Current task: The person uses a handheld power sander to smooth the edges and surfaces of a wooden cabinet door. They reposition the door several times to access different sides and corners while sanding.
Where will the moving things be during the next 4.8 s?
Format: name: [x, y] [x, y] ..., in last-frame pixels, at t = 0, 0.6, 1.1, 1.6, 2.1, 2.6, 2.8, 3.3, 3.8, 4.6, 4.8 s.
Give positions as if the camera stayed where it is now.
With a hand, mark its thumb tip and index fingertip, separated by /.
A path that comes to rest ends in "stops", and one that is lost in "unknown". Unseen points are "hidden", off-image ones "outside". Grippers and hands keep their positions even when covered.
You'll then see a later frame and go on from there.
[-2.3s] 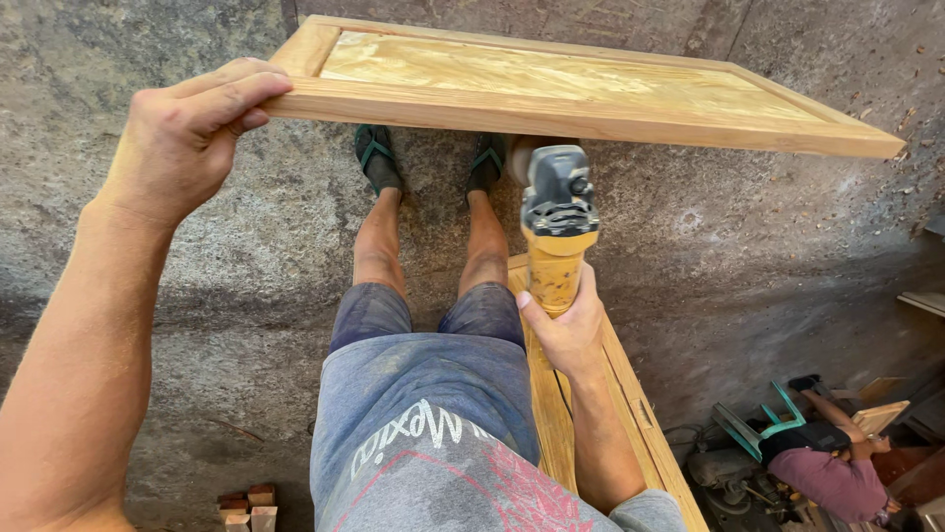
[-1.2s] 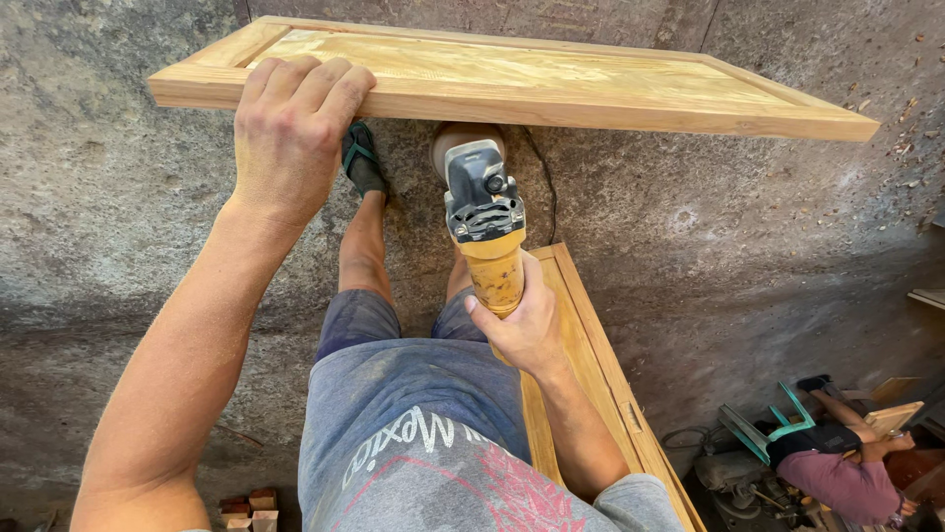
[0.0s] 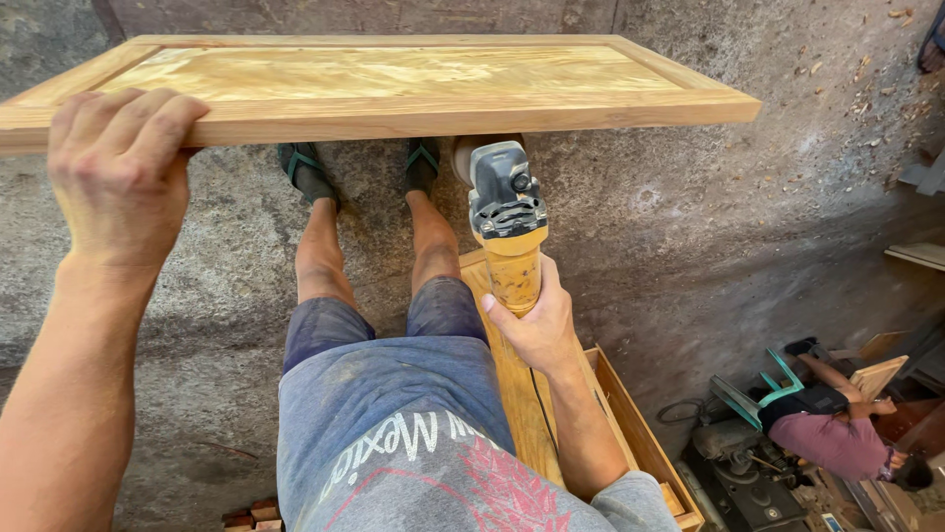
wooden cabinet door: [376, 86] [403, 96] [395, 87] [388, 77] [406, 67] [374, 52] [361, 60] [416, 37] [381, 9] [342, 52] [383, 63]
yellow handheld power sander: [509, 236] [602, 239] [680, 241] [642, 260] [487, 221] [211, 179] [174, 180] [274, 183] [571, 180] [751, 266] [648, 276]
right hand: [487, 299]/[521, 252] [572, 292]/[601, 255] [636, 284]/[661, 261] [598, 305]/[619, 273] [444, 288]/[473, 244] [222, 272]/[242, 197] [195, 269]/[208, 192] [273, 265]/[305, 190] [520, 238]/[562, 196] [679, 299]/[713, 267] [589, 334]/[616, 289]

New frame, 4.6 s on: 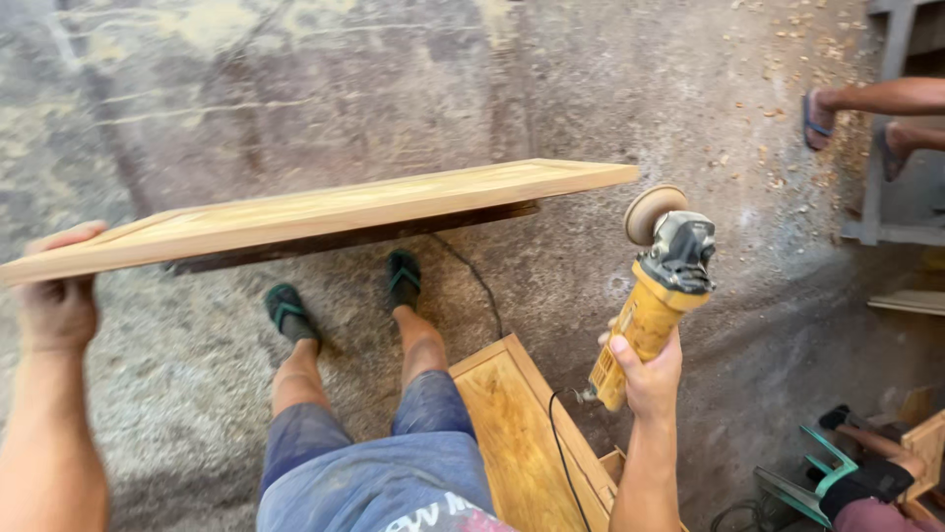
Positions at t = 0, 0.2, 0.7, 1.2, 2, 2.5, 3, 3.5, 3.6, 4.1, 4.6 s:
wooden cabinet door: [332, 211] [360, 211] [353, 220] [322, 220] [368, 175] [340, 154] [352, 191] [314, 183] [295, 197] [246, 274] [211, 308]
yellow handheld power sander: [657, 300] [575, 319] [357, 355] [284, 370] [526, 394] [578, 383] [604, 388] [615, 436] [601, 452] [554, 525] outside
left hand: [101, 252]/[94, 244] [136, 262]/[132, 246] [222, 271]/[205, 257] [228, 274]/[203, 259] [120, 193]/[95, 180] [441, 162]/[443, 131] [453, 170]/[440, 150] [130, 215]/[69, 153] [87, 222]/outside [30, 310]/outside [54, 335]/outside
right hand: [612, 337]/[633, 309] [543, 375]/[558, 336] [349, 426]/[364, 372] [278, 450]/[304, 385] [486, 446]/[503, 410] [542, 422]/[552, 396] [568, 427]/[577, 402] [553, 483]/[575, 447] [535, 502]/[559, 461] outside/[510, 524] outside

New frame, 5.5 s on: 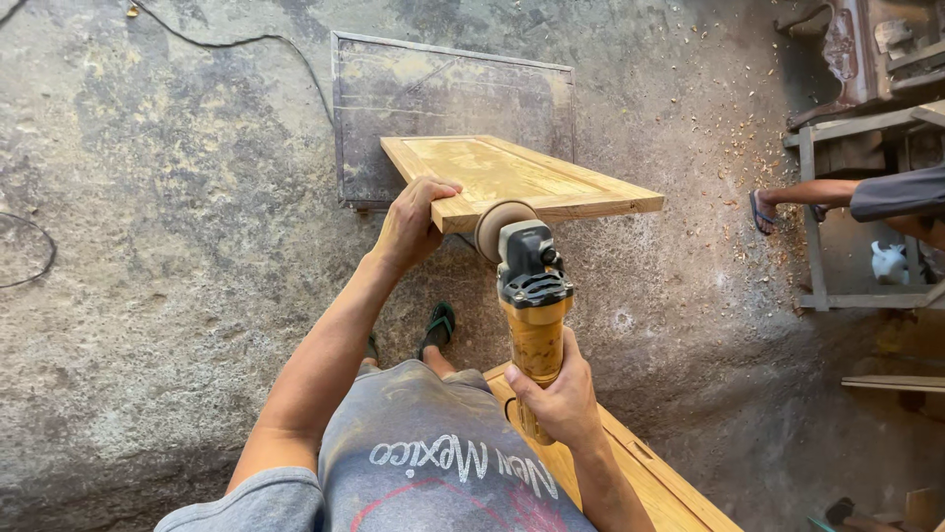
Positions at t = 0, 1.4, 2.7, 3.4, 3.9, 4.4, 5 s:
yellow handheld power sander: [533, 307] [525, 312] [543, 302] [574, 302] [585, 300] [593, 291] [611, 292]
left hand: [448, 210]/[448, 191] [438, 212]/[434, 194] [448, 237]/[446, 207] [438, 238]/[439, 212] [439, 237]/[444, 211] [435, 238]/[438, 214] [431, 227]/[432, 204]
right hand: [507, 369]/[529, 332] [506, 379]/[528, 335] [530, 367]/[550, 323] [557, 359]/[571, 325] [573, 352]/[590, 319] [582, 346]/[598, 312] [594, 342]/[608, 313]

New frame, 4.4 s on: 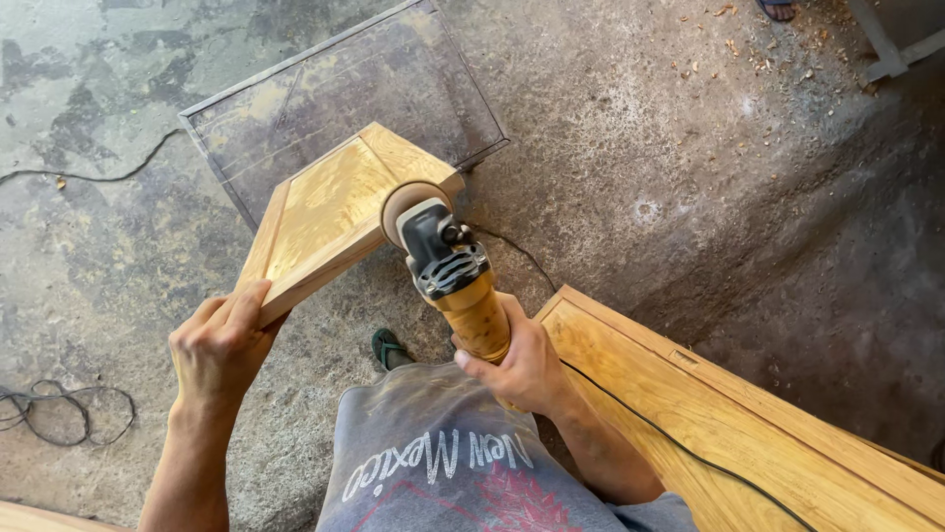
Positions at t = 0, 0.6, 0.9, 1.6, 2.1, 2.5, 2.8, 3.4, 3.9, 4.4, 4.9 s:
wooden cabinet door: [337, 207] [335, 205] [307, 205] [302, 198] [278, 190] [285, 185] [298, 183] [289, 193] stops
yellow handheld power sander: [459, 284] [486, 272] [537, 258] [333, 316] [349, 297] [510, 234] [449, 282] [348, 332] [328, 336] [325, 338] [352, 327]
left hand: [282, 304]/[262, 284] [268, 298]/[247, 279] [240, 281]/[213, 263] [261, 250]/[240, 229] [239, 250]/[219, 226] [214, 233]/[193, 221] [223, 228]/[211, 214] [250, 241]/[223, 220] [259, 249]/[225, 229] stops
right hand: [462, 354]/[482, 301] [480, 340]/[497, 294] [513, 318]/[527, 280] [342, 394]/[354, 329] [350, 376]/[372, 316] [481, 297]/[500, 259] [437, 357]/[447, 308] [356, 400]/[367, 340] [336, 399]/[345, 338] [331, 401]/[345, 343] [349, 397]/[366, 336]

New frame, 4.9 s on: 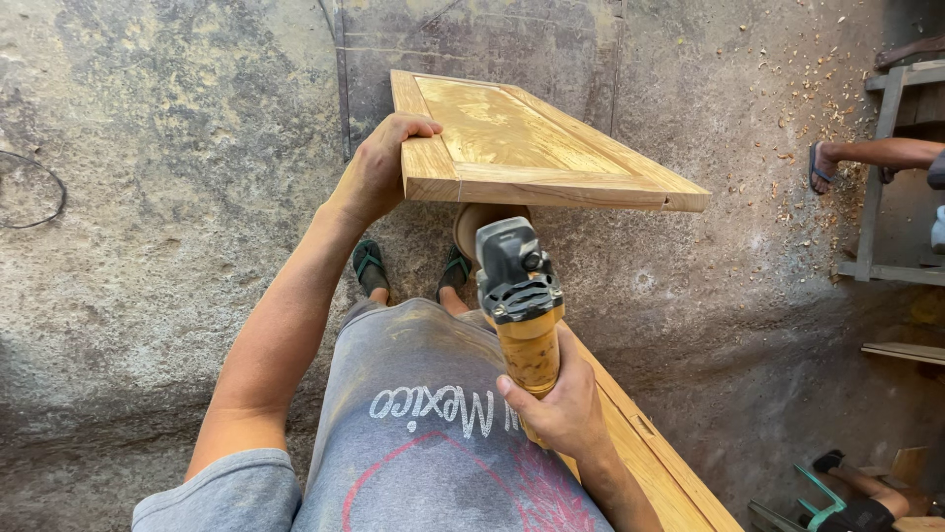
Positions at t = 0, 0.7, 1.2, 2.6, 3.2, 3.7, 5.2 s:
wooden cabinet door: [509, 136] [512, 137] [508, 136] [499, 117] [503, 116] [505, 118] outside
yellow handheld power sander: [524, 313] [492, 306] [576, 309] [600, 295] [624, 298] [561, 294] [699, 278]
left hand: [433, 166]/[430, 130] [429, 168]/[427, 130] [423, 165]/[415, 126] [405, 126]/[393, 103] [408, 125]/[397, 101] [414, 135]/[405, 105] outside
right hand: [499, 382]/[529, 326] [480, 378]/[510, 320] [547, 375]/[575, 330] [578, 357]/[607, 309] [596, 357]/[618, 320] [550, 363]/[575, 310] [647, 319]/[664, 292]

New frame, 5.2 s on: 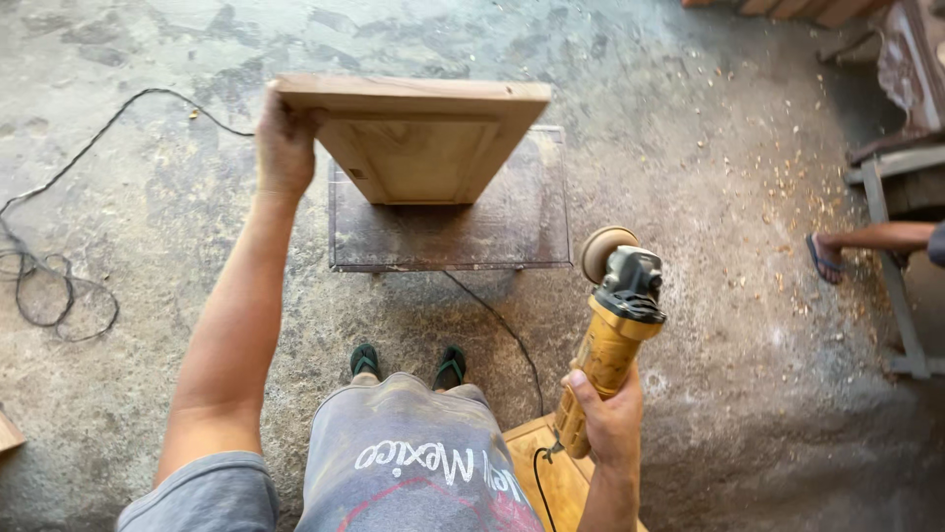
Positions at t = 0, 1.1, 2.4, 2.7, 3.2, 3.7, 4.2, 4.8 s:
wooden cabinet door: [416, 140] [510, 154] [472, 209] [473, 211] [516, 165] [444, 163] [520, 146] [496, 219]
yellow handheld power sander: [616, 332] [458, 240] [549, 349] [548, 361] [675, 385] [726, 351] [721, 351] [561, 307]
left hand: [326, 105]/[309, 84] [415, 163]/[419, 144] [433, 262]/[430, 242] [441, 260]/[440, 241] [454, 164]/[449, 142] [521, 130]/[527, 117] [470, 112]/[447, 106] [356, 230]/[360, 219]
right hand: [575, 374]/[592, 350] [438, 297]/[475, 253] [518, 419]/[543, 372] [510, 421]/[535, 385] [629, 422]/[642, 402] [690, 379]/[695, 362] [685, 378]/[690, 363] [537, 349]/[551, 327]

